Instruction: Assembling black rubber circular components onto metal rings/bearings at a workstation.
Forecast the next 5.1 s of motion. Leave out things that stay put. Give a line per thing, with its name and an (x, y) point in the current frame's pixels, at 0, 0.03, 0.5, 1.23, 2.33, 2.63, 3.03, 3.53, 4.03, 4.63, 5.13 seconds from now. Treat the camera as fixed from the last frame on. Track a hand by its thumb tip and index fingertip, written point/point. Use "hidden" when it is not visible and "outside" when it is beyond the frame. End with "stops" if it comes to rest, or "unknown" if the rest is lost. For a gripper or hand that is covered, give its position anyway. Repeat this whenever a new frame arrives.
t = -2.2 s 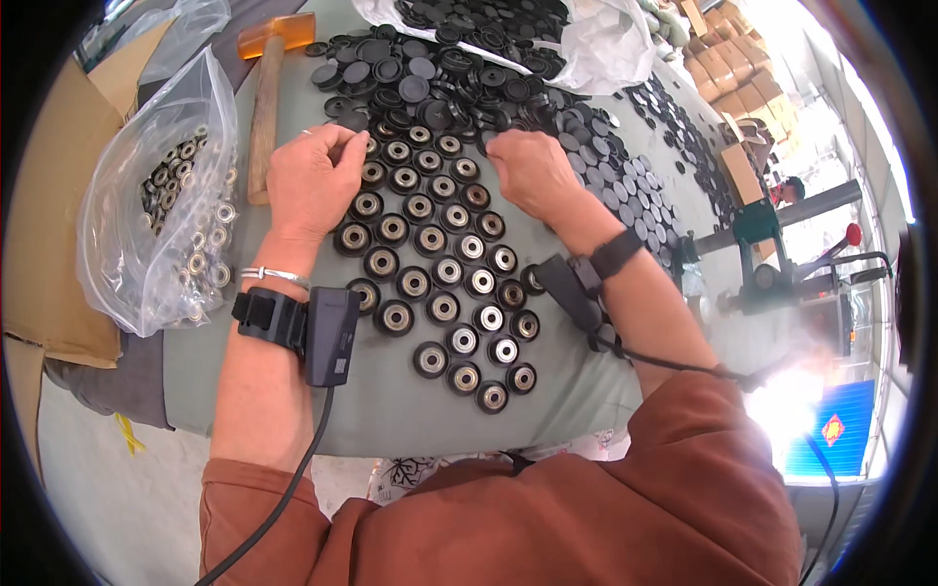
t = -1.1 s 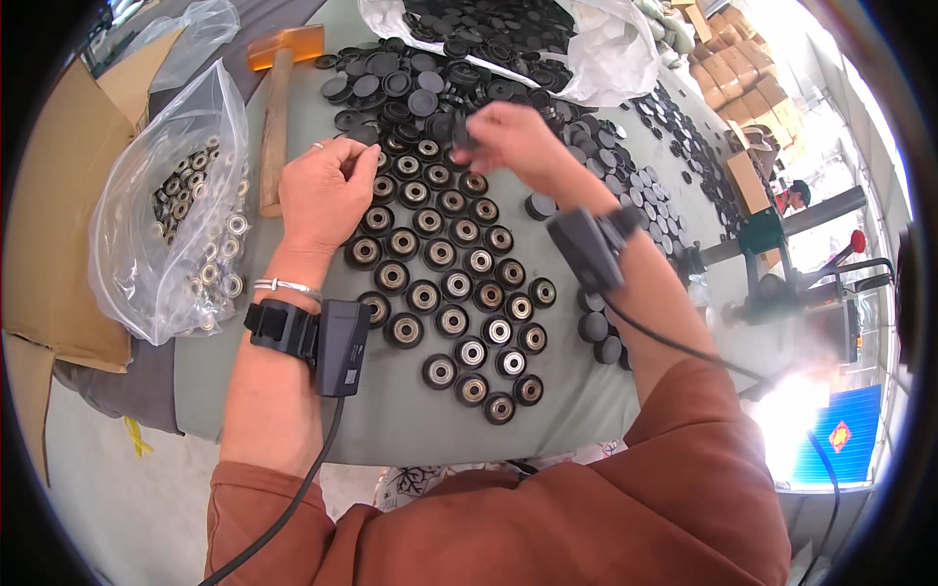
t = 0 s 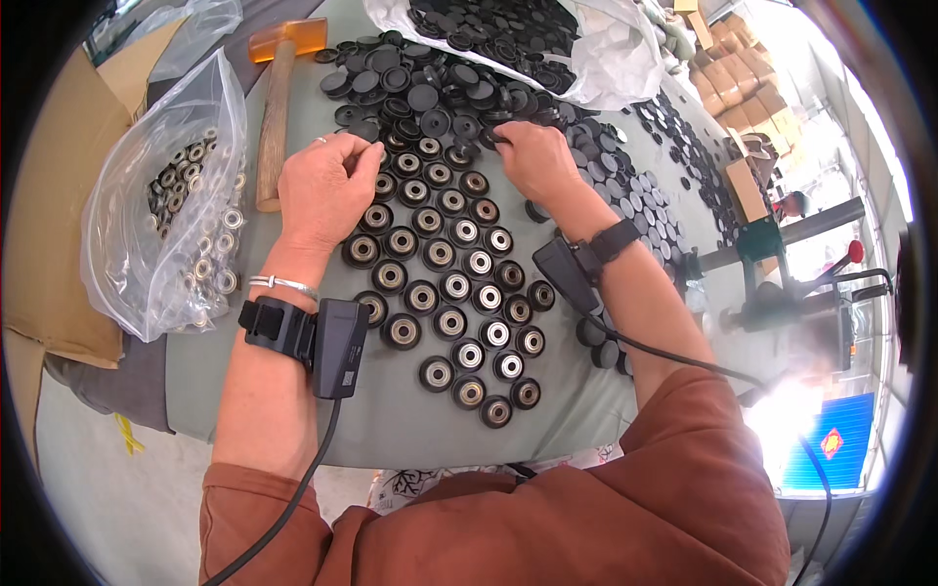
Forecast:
black round cap: (495, 136) (496, 136) (492, 137) (499, 177) (491, 163) (496, 165) hidden hidden hidden hidden hidden
black round cap: hidden hidden hidden hidden hidden hidden hidden (484, 145) (485, 145) (467, 130) (454, 154)
right hand: (498, 142)/(499, 132) (500, 144)/(499, 134) (498, 146)/(494, 138) (511, 206)/(506, 202) (496, 185)/(499, 179) (529, 168)/(522, 144) (497, 185)/(495, 176) (481, 159)/(485, 139) (480, 150)/(487, 137) (473, 134)/(474, 120) (468, 168)/(454, 155)

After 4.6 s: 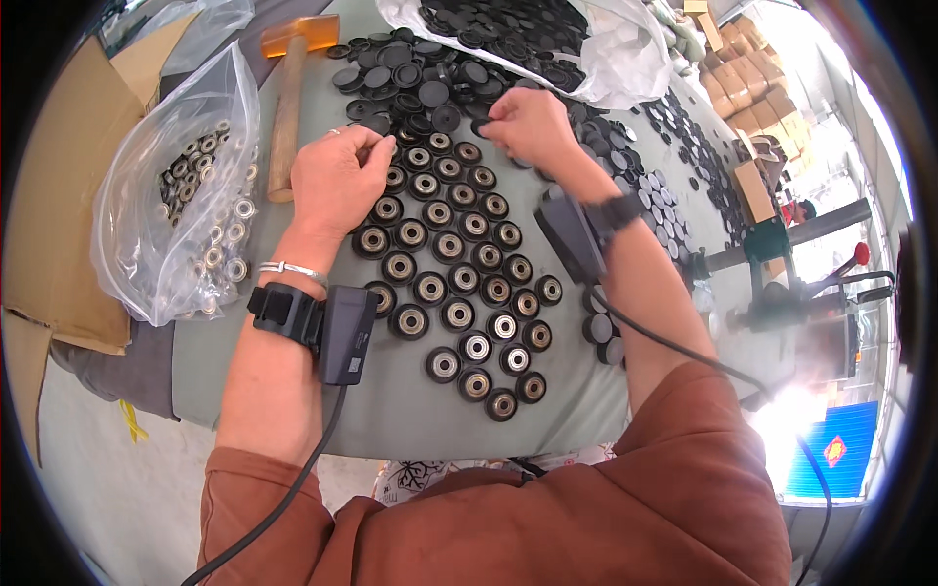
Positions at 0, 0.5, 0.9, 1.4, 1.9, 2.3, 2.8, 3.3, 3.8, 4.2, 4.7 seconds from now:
black round cap: (482, 127) (469, 150) (468, 149) hidden hidden hidden hidden hidden hidden hidden hidden
black round cap: hidden hidden hidden hidden (502, 175) (517, 134) (486, 177) (485, 177) hidden hidden hidden
black round cap: hidden hidden hidden hidden hidden hidden hidden hidden (499, 124) (529, 199) (505, 204)
right hand: (488, 131)/(489, 117) (483, 163)/(470, 150) (480, 163)/(476, 161) (474, 130)/(485, 115) (498, 186)/(499, 169) (515, 142)/(521, 129) (490, 193)/(490, 175) (502, 204)/(501, 204) (510, 142)/(500, 126) (537, 204)/(538, 200) (516, 226)/(513, 204)

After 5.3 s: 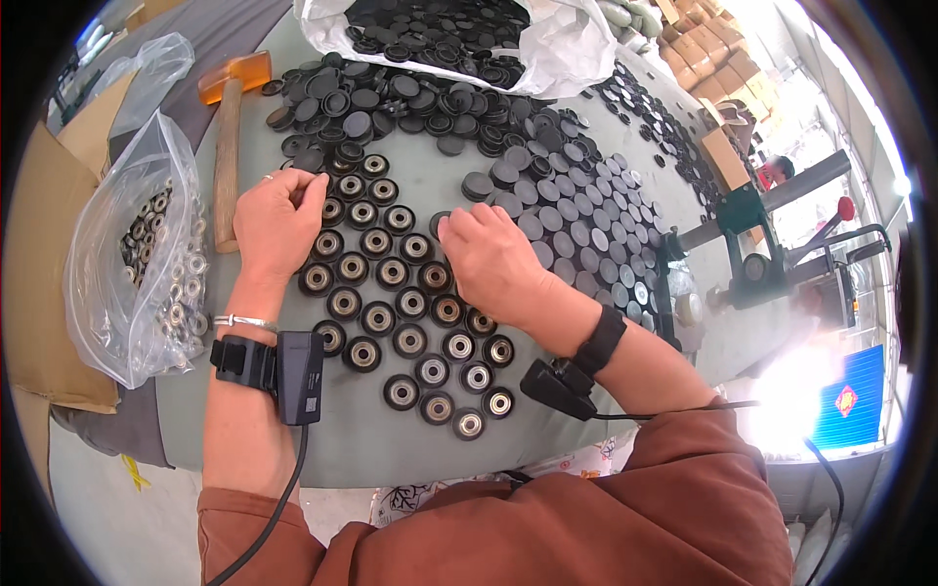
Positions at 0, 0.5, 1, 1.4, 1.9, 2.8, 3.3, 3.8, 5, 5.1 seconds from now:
black wheel with metal bearing: (470, 248) (470, 248) (470, 248) (470, 248) (477, 247) (485, 258) (510, 229) hidden hidden hidden
black wheel with metal bearing: (507, 298) (507, 298) (507, 298) (507, 298) (507, 298) (507, 298) (507, 298) (507, 298) (528, 257) (529, 254)
black round cap: hidden hidden hidden (566, 104) (472, 249) (483, 256) (508, 229) hidden hidden hidden
black round cap: hidden hidden hidden hidden hidden hidden hidden (480, 98) (527, 254) (528, 250)
right hand: (458, 257)/(452, 235) (452, 237)/(458, 235) (545, 123)/(544, 112) (563, 116)/(564, 112) (488, 270)/(476, 249) (503, 291)/(483, 262) (516, 245)/(519, 243) (481, 103)/(491, 95) (536, 283)/(528, 266) (538, 277)/(531, 263)

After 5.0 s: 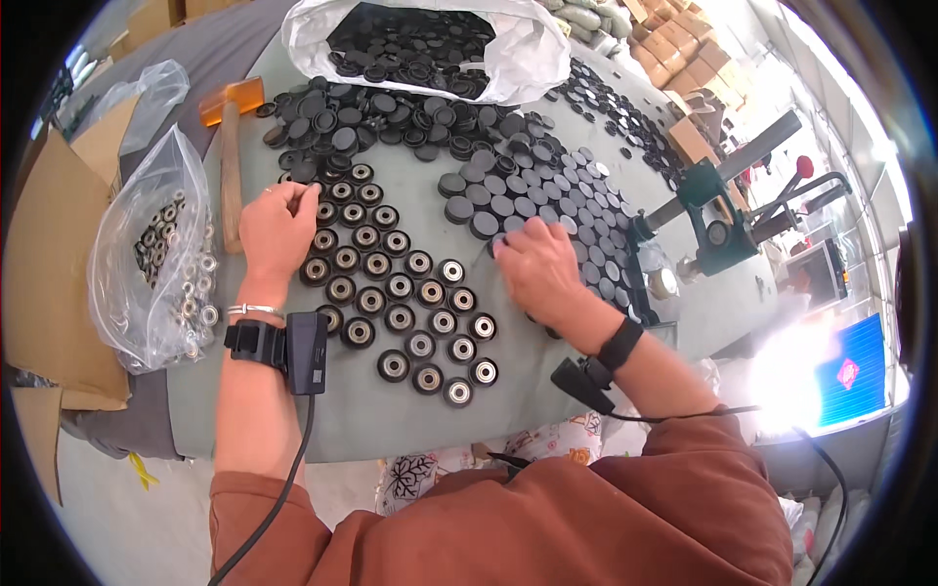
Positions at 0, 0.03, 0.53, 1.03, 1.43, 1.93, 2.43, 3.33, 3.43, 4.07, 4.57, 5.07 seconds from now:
black wheel with metal bearing: (451, 272) (451, 272) (451, 272) (451, 272) (451, 272) (451, 272) (451, 272) (452, 272) (452, 271) (484, 240) hidden hidden
black round cap: hidden hidden hidden (480, 80) (429, 122) (424, 117) (442, 167) (455, 266) (454, 267) (484, 237) hidden hidden
black round cap: hidden hidden hidden hidden hidden hidden hidden hidden hidden (419, 157) (397, 161) (438, 221)
right hand: (510, 268)/(502, 254) (512, 264)/(505, 252) (396, 133)/(388, 105) (481, 95)/(487, 74) (427, 133)/(428, 113) (417, 108)/(420, 123) (465, 156)/(431, 179) (481, 297)/(461, 269) (478, 299)/(456, 269) (483, 253)/(486, 239) (402, 154)/(389, 138) (437, 234)/(436, 216)

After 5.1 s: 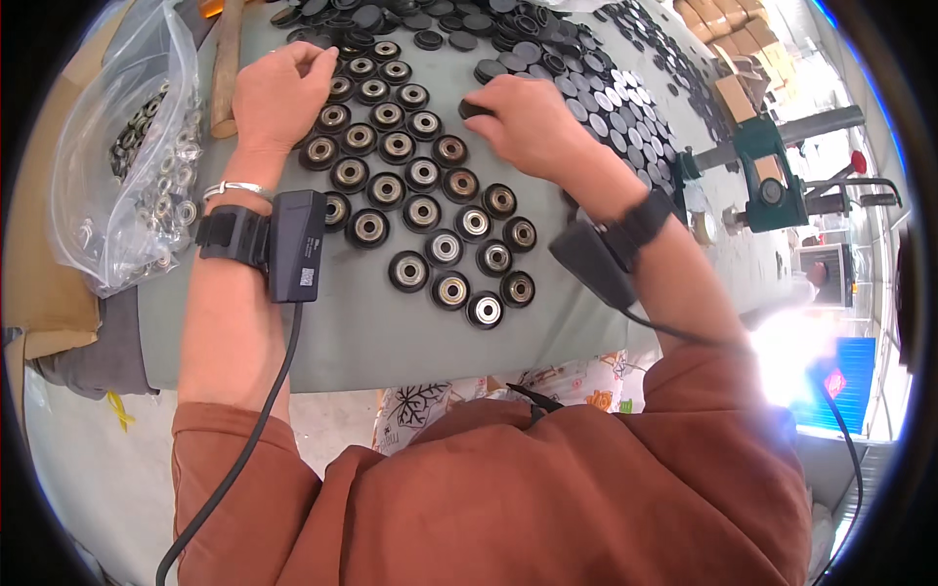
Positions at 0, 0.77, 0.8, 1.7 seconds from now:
black round cap: (476, 110) (500, 199) (502, 197) hidden
left hand: (331, 54)/(321, 62) (329, 60)/(318, 70) (329, 60)/(318, 70) (293, 47)/(288, 49)
right hand: (473, 125)/(472, 105) (517, 235)/(505, 197) (520, 234)/(509, 197) (507, 129)/(510, 124)

